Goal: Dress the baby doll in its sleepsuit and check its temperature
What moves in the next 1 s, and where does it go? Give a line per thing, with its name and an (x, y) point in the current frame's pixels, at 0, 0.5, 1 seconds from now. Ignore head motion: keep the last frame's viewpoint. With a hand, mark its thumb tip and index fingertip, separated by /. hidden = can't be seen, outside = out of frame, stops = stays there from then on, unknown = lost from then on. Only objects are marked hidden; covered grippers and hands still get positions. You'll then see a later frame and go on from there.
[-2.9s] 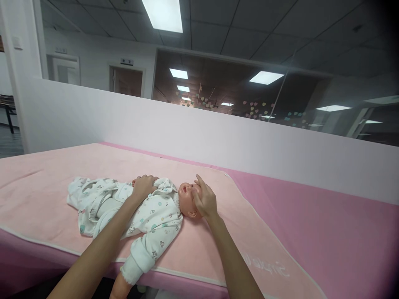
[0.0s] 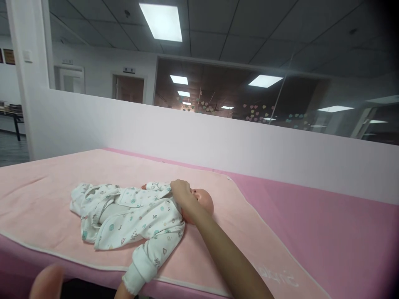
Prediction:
glass thermometer with blue end: hidden (178, 174) (195, 210)
right hand: (170, 189)/(172, 182) (192, 172)/(188, 172) (218, 209)/(213, 207)

